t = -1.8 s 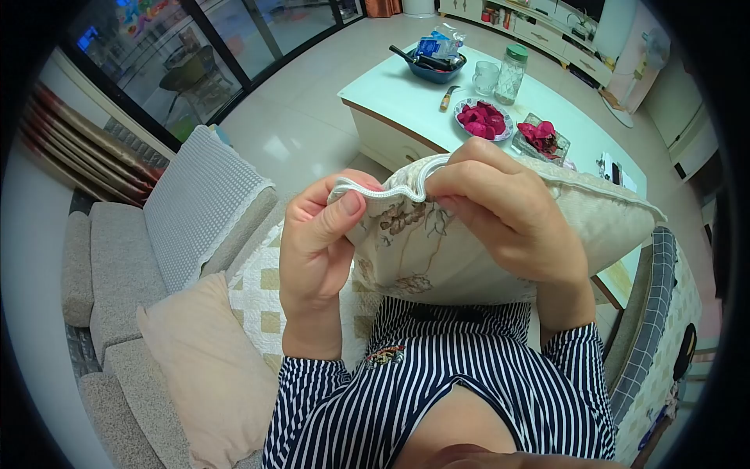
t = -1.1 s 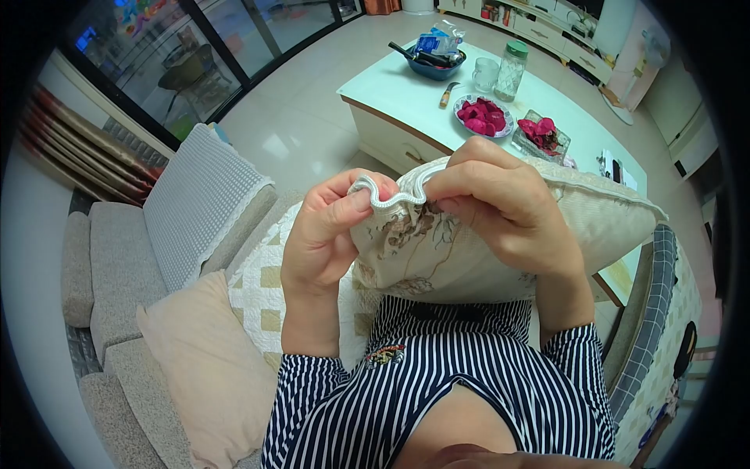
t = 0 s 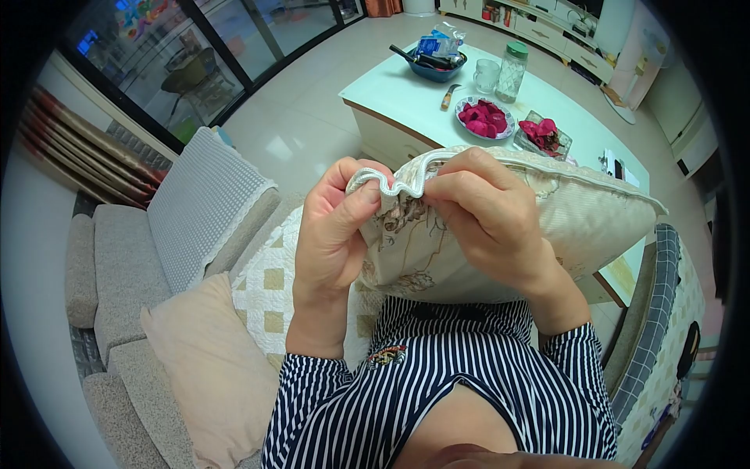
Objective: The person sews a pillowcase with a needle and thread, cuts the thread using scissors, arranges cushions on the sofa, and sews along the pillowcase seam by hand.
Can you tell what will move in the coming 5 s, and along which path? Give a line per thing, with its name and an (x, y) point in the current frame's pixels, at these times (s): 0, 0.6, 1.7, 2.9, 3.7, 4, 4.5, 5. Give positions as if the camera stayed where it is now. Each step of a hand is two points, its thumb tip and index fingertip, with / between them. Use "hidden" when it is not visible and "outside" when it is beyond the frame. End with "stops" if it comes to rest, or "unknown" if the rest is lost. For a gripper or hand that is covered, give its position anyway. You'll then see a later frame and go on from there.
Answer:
cream floral cushion: (498, 230) (502, 225) (513, 223) (497, 212) (514, 217) (514, 216) (509, 228) (503, 223)
sewing needle with golden thread: (412, 192) (385, 180) (407, 182) hidden (410, 322) (398, 221) (387, 195) (389, 209)
left hand: (372, 187)/(376, 181) (361, 173)/(366, 171) (393, 180)/(388, 164) (349, 158)/(346, 155) (348, 162)/(351, 160) (345, 174)/(343, 165) (346, 209)/(331, 188) (374, 220)/(325, 215)
right hand: (439, 199)/(435, 190) (442, 190)/(443, 180) (431, 182)/(435, 165) (625, 153)/(635, 116) (418, 324)/(417, 315) (440, 262)/(413, 246) (426, 219)/(413, 190) (432, 233)/(423, 209)

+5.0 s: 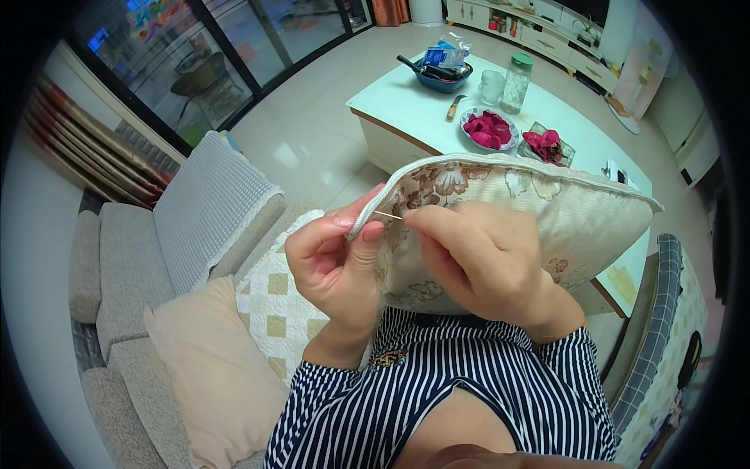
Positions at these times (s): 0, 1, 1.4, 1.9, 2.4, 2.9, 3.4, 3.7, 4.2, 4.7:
cream floral cushion: (498, 231) (493, 243) (491, 248) (492, 246) (490, 243) (504, 246) (502, 244) (492, 240) (520, 272) (501, 314)
sewing needle with golden thread: (390, 216) (401, 200) (394, 204) (387, 197) (392, 215) (367, 216) (602, 270) hidden hidden hidden
left hand: (376, 227)/(330, 220) (365, 231)/(371, 213) (352, 219)/(377, 210) (364, 217)/(366, 180) (365, 218)/(367, 193) (387, 217)/(371, 193) (369, 191)/(360, 180) (336, 180)/(335, 162) (404, 216)/(411, 186) (363, 236)/(369, 203)
right hand: (430, 240)/(422, 217) (439, 191)/(415, 186) (429, 188)/(412, 187) (416, 189)/(415, 177) (416, 212)/(410, 198) (405, 213)/(400, 193) (560, 311)/(546, 265) (611, 142)/(587, 133) (596, 166)/(601, 159) (594, 191)/(601, 185)

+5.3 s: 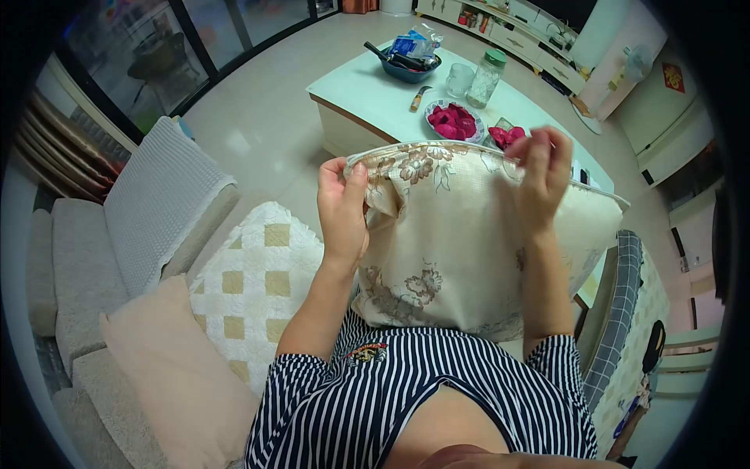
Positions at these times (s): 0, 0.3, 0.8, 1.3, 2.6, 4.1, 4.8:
cream floral cushion: (475, 239) (464, 202) (469, 189) (470, 192) (477, 194) (479, 191) (468, 175)
sewing needle with golden thread: (518, 162) (595, 191) (682, 245) (674, 355) (390, 103) (426, 67) (455, 65)
left hand: (357, 164)/(354, 160) (352, 135)/(346, 133) (367, 126)/(350, 116) (365, 111)/(378, 107) (357, 110)/(369, 113) (355, 106)/(365, 111) (302, 114)/(304, 122)
right hand: (541, 135)/(532, 130) (682, 229)/(680, 233) (693, 245)/(686, 250) (666, 338)/(668, 354) (402, 104)/(402, 99) (425, 72)/(413, 79) (456, 72)/(444, 73)

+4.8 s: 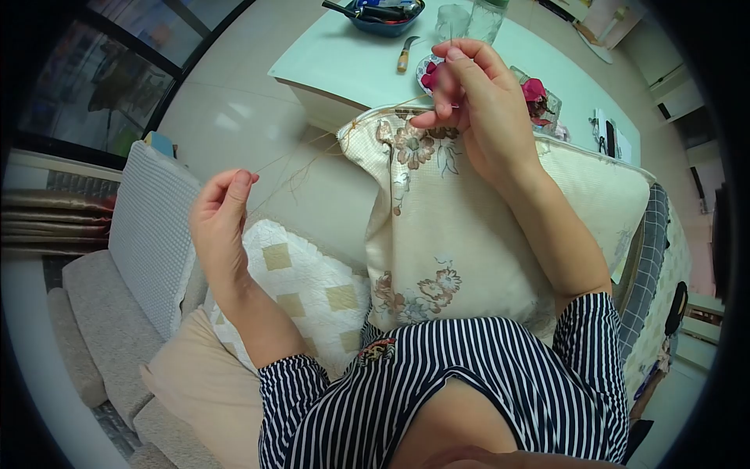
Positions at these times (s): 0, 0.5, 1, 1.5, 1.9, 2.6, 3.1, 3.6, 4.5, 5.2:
sewing needle with golden thread: (451, 38) (450, 33) (457, 29) (464, 25) (470, 30) (461, 35) (458, 35) (457, 35) (365, 130) (454, 75)
left hand: (240, 170)/(248, 174) (178, 205)/(170, 158) (239, 168)/(230, 161) (309, 150)/(306, 150) (255, 183)/(254, 185) (248, 193)/(236, 197) (257, 170)/(258, 169) (354, 121)/(350, 127) (365, 134)/(365, 134) (372, 134)/(369, 139)

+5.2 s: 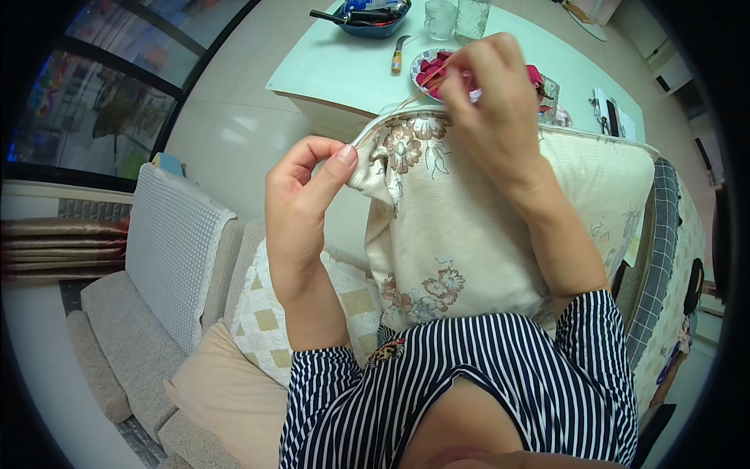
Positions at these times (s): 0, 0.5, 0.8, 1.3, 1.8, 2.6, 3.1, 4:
cream floral cushion: (490, 223) (510, 232) (542, 219) (538, 198) (538, 198) (537, 207) (532, 223) (537, 239)
sewing needle with golden thread: (441, 73) (534, 147) (524, 175) (521, 148) stops
orange-handled scissors: hidden hidden hidden hidden (561, 148) (564, 136) (607, 144) (491, 216)
left hand: (351, 148)/(351, 151) (351, 161)/(356, 162) (398, 169)/(404, 164) (421, 194)/(411, 192) (435, 185)/(428, 178) (429, 186)/(423, 185) (408, 166)/(416, 162) (403, 159)/(420, 151)
right hand: (450, 76)/(458, 73) (546, 144)/(550, 138) (533, 240)/(525, 213) (601, 109)/(598, 110) (559, 151)/(565, 152) (552, 145)/(567, 145) (584, 133)/(587, 140) (510, 248)/(509, 203)

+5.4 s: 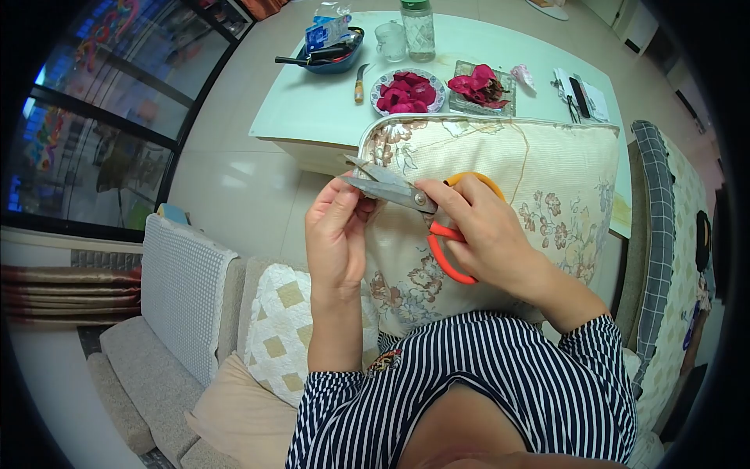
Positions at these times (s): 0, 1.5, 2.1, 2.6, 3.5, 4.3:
cream floral cushion: (486, 217) (501, 181) (490, 188) (432, 256) (144, 343) (196, 369)
sewing needle with golden thread: (445, 142) (445, 142) (445, 142) (449, 182) (451, 269) (473, 219)
orange-handled scissors: (422, 199) (541, 110) (532, 119) stops
left hand: (346, 183)/(358, 172) (381, 164)/(380, 151) (378, 162)/(371, 145) (399, 217)/(390, 196) (137, 410)/(144, 410) (370, 286)/(372, 287)
right hand: (447, 227)/(426, 183) (541, 113)/(545, 113) (529, 69)/(528, 72) (507, 249)/(498, 245) (448, 252)/(439, 242) (476, 205)/(462, 205)

